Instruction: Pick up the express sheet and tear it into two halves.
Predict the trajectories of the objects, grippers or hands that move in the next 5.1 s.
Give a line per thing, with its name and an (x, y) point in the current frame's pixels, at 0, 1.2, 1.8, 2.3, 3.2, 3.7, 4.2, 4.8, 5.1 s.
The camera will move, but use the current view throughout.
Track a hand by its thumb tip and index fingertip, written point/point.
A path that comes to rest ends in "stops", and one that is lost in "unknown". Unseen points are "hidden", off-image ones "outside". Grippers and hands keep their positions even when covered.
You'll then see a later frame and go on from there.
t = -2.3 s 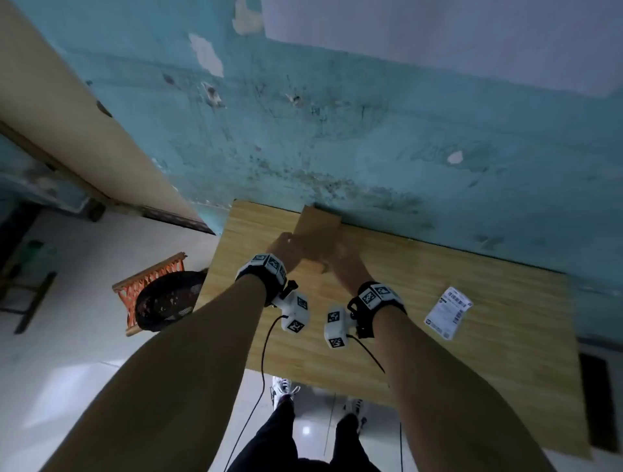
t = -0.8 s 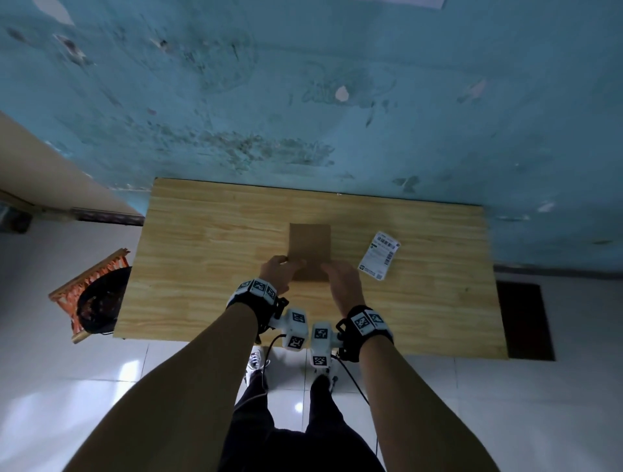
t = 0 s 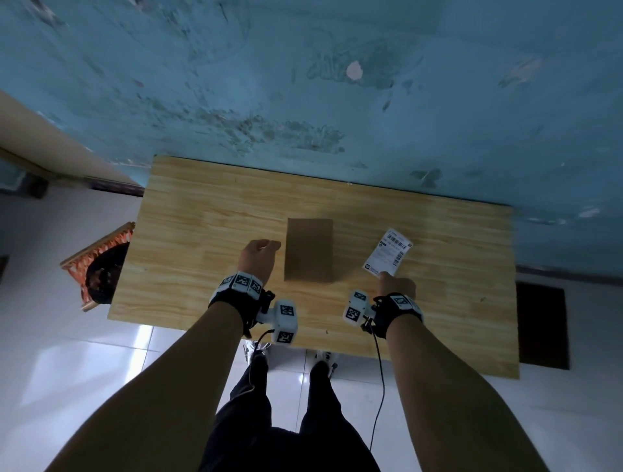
white printed express label: (387, 253) (317, 225) (287, 205) (282, 232) (289, 233) (286, 237) (295, 232) (300, 248) (299, 241)
left hand: (280, 240)/(273, 243) (278, 224)/(282, 219) (274, 228)/(275, 226) (282, 231)/(285, 230) (289, 236)/(285, 231) (282, 225)/(281, 233) (281, 232)/(281, 240) (293, 224)/(293, 237) (288, 226)/(285, 242)
right hand: (378, 276)/(386, 288) (343, 225)/(341, 232) (285, 226)/(286, 217) (280, 238)/(284, 226) (296, 232)/(297, 235) (298, 234)/(291, 237) (304, 230)/(296, 238) (297, 219)/(297, 243) (304, 217)/(285, 229)

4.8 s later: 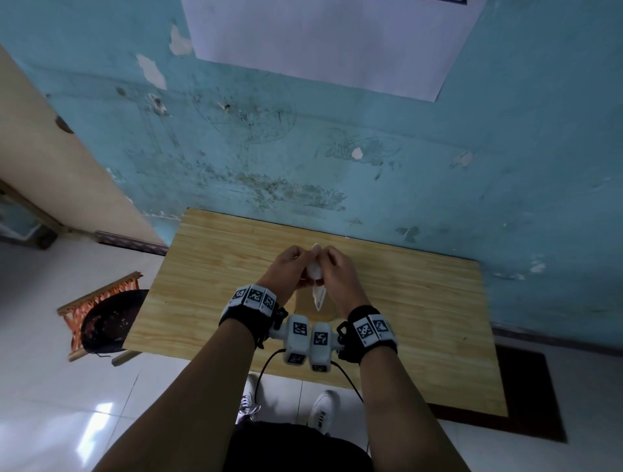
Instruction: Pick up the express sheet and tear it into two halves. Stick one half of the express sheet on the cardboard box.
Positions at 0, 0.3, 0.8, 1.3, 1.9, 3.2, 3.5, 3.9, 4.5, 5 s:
white printed express label: (315, 273) (316, 267) (316, 272) (314, 272) (327, 266) (342, 273) (385, 280) (363, 291) (331, 294) (335, 295)
white label backing paper: hidden hidden hidden hidden (302, 262) (293, 266) (249, 259) (260, 281) (252, 281) (252, 281)
left hand: (315, 249)/(314, 260) (310, 251)/(309, 262) (319, 245)/(315, 262) (314, 249)/(307, 260) (297, 246)/(290, 257) (275, 250)/(268, 261) (238, 246)/(232, 260) (251, 277)/(252, 279) (337, 313)/(334, 290) (328, 301)/(330, 298)
right hand: (317, 246)/(314, 267) (323, 244)/(306, 256) (322, 248)/(312, 263) (325, 241)/(316, 262) (341, 243)/(342, 268) (368, 253)/(368, 274) (405, 254)/(402, 278) (381, 265)/(370, 281) (341, 274)/(331, 286) (343, 288)/(331, 296)

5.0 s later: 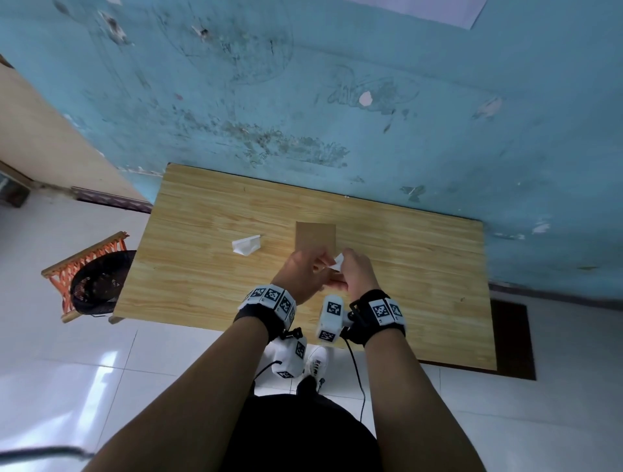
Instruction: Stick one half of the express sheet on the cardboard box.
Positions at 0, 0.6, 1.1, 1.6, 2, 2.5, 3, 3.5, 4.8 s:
small brown cardboard box: (315, 242) (315, 242) (315, 242) (315, 242) (315, 242) (315, 242) (315, 242) (315, 242) (318, 264)
white printed express label: (337, 262) (313, 259) (314, 252) (312, 247) (312, 248) (309, 242) (312, 244) (314, 250) (317, 268)
left hand: (329, 270)/(332, 266) (304, 234)/(301, 255) (311, 234)/(301, 237) (310, 227)/(302, 232) (311, 228)/(302, 233) (302, 228)/(291, 237) (302, 240)/(290, 243) (314, 262)/(292, 249) (294, 290)/(287, 269)
right hand: (345, 254)/(331, 263) (324, 249)/(321, 248) (318, 234)/(319, 236) (313, 226)/(321, 232) (315, 228)/(322, 233) (318, 229)/(331, 232) (329, 233)/(335, 237) (320, 260)/(332, 242) (329, 294)/(336, 261)

